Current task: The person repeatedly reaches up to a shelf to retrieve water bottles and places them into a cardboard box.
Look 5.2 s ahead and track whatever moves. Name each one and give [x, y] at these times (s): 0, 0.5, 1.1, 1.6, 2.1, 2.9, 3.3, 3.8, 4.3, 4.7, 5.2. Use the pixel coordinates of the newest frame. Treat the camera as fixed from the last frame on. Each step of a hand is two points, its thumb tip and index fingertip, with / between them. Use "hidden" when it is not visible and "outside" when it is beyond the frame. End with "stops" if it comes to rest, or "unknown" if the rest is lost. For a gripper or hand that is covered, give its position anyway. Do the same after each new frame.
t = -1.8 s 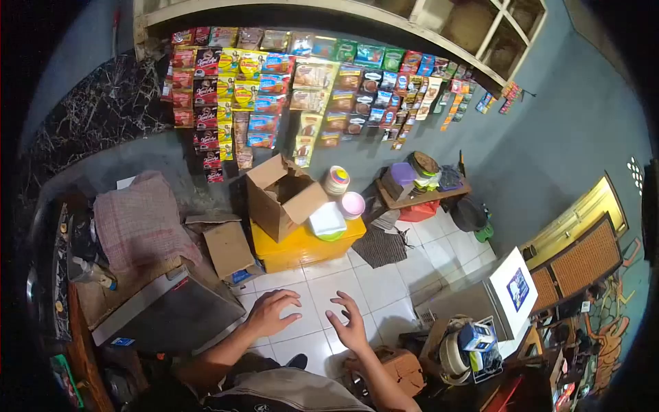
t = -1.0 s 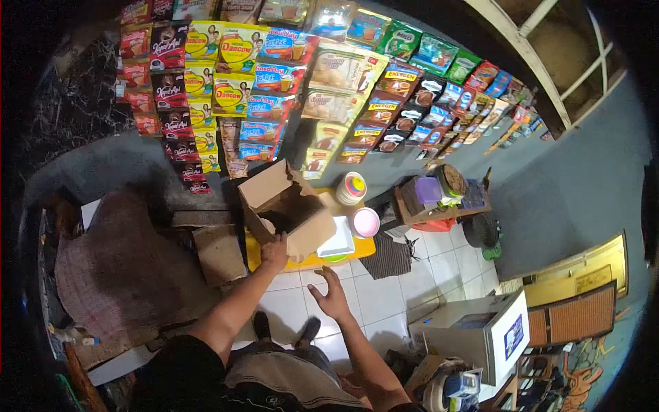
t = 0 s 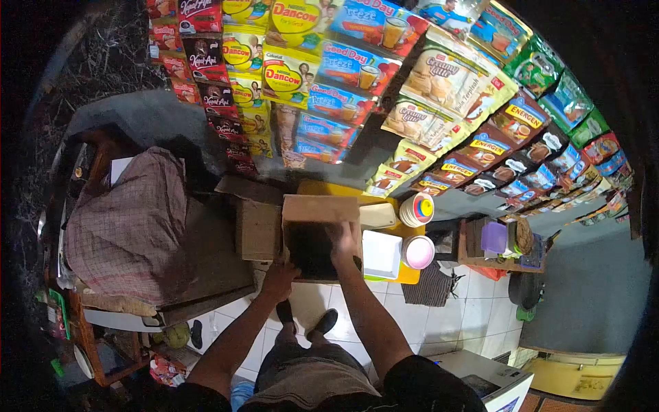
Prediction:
open cardboard box: [320, 239] [321, 229] [325, 239] [339, 341] [339, 341] [339, 341] [339, 341] hidden hidden hidden hidden
left hand: [287, 282]/[295, 274] [287, 273]/[291, 266] [300, 292]/[298, 269] [317, 314]/[305, 282] [262, 360]/[240, 337] unknown
right hand: [343, 218]/[343, 213] [340, 208]/[342, 189] [347, 274]/[370, 245] [427, 279]/[452, 255] [526, 340]/[571, 310] unknown

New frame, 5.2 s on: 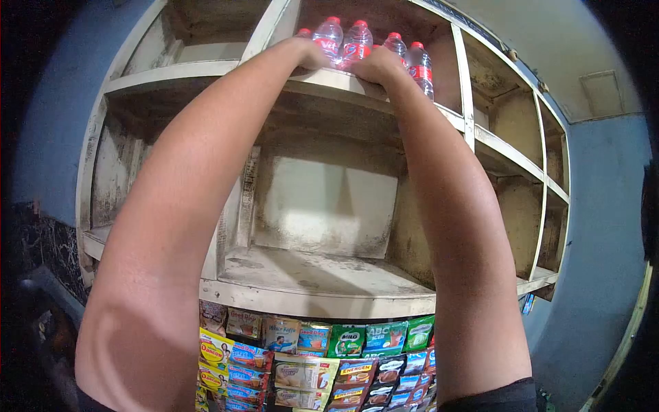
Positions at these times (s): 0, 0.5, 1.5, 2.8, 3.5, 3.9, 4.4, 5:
red-label water bottle: [326, 42] [326, 38] [325, 36] [320, 30] [331, 10] outside [374, 32] hidden
red-label water bottle: [356, 46] [357, 43] [354, 44] [354, 33] [368, 21] [401, 20] [427, 53] [567, 349]
left hand: [331, 73]/[318, 66] [328, 66]/[314, 60] [332, 66]/[310, 55] [335, 50]/[304, 26] [342, 36]/outside [369, 23]/outside [403, 41]/outside unknown
right hand: [353, 69]/[368, 66] [358, 78]/[362, 77] [346, 70]/[363, 68] [332, 57]/[368, 53] [348, 38]/[381, 26] [383, 34]/[410, 18] [433, 44]/[436, 22] outside/[438, 237]

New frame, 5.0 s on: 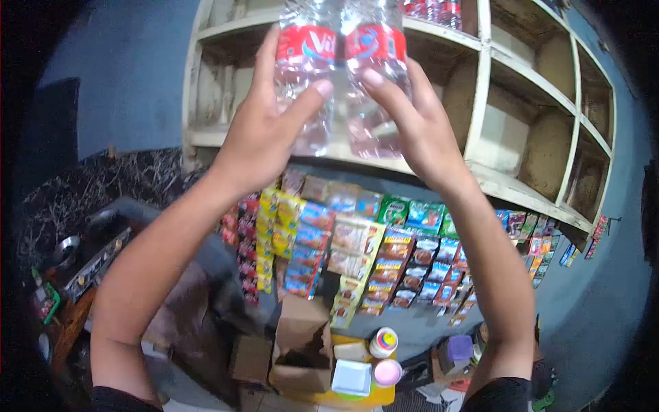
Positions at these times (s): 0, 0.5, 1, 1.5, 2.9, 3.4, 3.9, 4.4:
red-label water bottle: [307, 67] [204, 296] [257, 375] [303, 381] [291, 363] hidden hidden hidden
red-label water bottle: [376, 67] [364, 326] [413, 381] [413, 374] [309, 355] hidden hidden hidden
left hand: [327, 85]/[280, 27] [200, 328]/[186, 279] [259, 389]/[252, 376] [307, 393]/[298, 383] [300, 365]/[294, 360] [296, 369]/[292, 364] [299, 335]/[300, 329] [293, 327]/[295, 318]
right hand: [371, 78]/[372, 65] [369, 349]/[369, 331] [415, 390]/[413, 382] [417, 378]/[411, 378] [295, 357]/[297, 359] [296, 367]/[298, 367] [301, 339]/[299, 332] [322, 323]/[323, 311]

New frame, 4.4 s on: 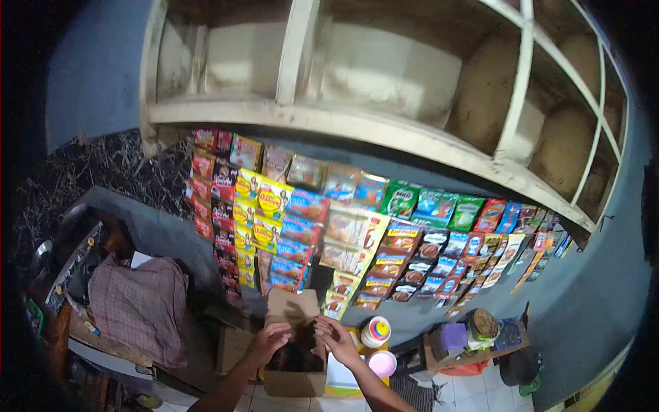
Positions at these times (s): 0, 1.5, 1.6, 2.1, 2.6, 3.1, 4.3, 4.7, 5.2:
left hand: [285, 339]/[287, 327] [510, 34]/[507, 11] [491, 3]/outside outside outside outside outside outside outside
right hand: [319, 333]/[318, 317] [587, 68]/[573, 45] [572, 41]/[560, 28] outside outside outside outside outside unknown

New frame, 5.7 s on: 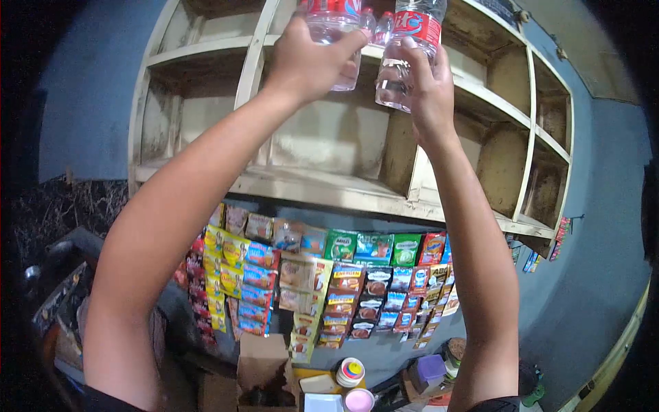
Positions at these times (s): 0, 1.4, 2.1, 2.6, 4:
red-label water bottle: [334, 26] [216, 384] [256, 389] [258, 388] hidden
red-label water bottle: [410, 43] [312, 372] [277, 389] [282, 391] hidden
left hand: [369, 34]/[342, 24] [229, 407]/[214, 387] [266, 399]/[254, 394] [265, 389]/[260, 378] [258, 387]/[259, 381]
right hand: [407, 41]/[406, 39] [320, 380]/[318, 372] [274, 391]/[280, 390] [271, 393]/[272, 393] [258, 383]/[257, 382]

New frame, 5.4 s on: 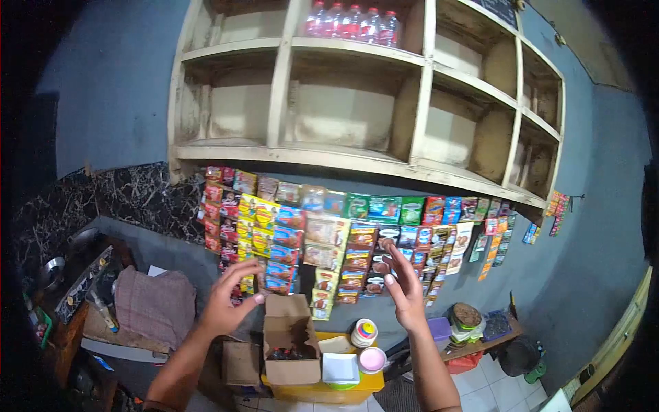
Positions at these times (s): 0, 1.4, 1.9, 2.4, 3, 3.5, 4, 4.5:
left hand: [260, 297]/[259, 272] [321, 72]/[320, 55] [336, 29]/[324, 20] [332, 23]/[314, 18] [327, 32]/[316, 23] [324, 32]/[314, 26] [333, 30]/[326, 17] [373, 34]/[363, 27]
right hand: [385, 277]/[393, 248] [402, 82]/[415, 67] [384, 43]/[395, 37] [382, 37]/[391, 37] [381, 42]/[396, 32] [380, 43]/[379, 32] [385, 34]/[385, 24] [394, 25]/[396, 18]

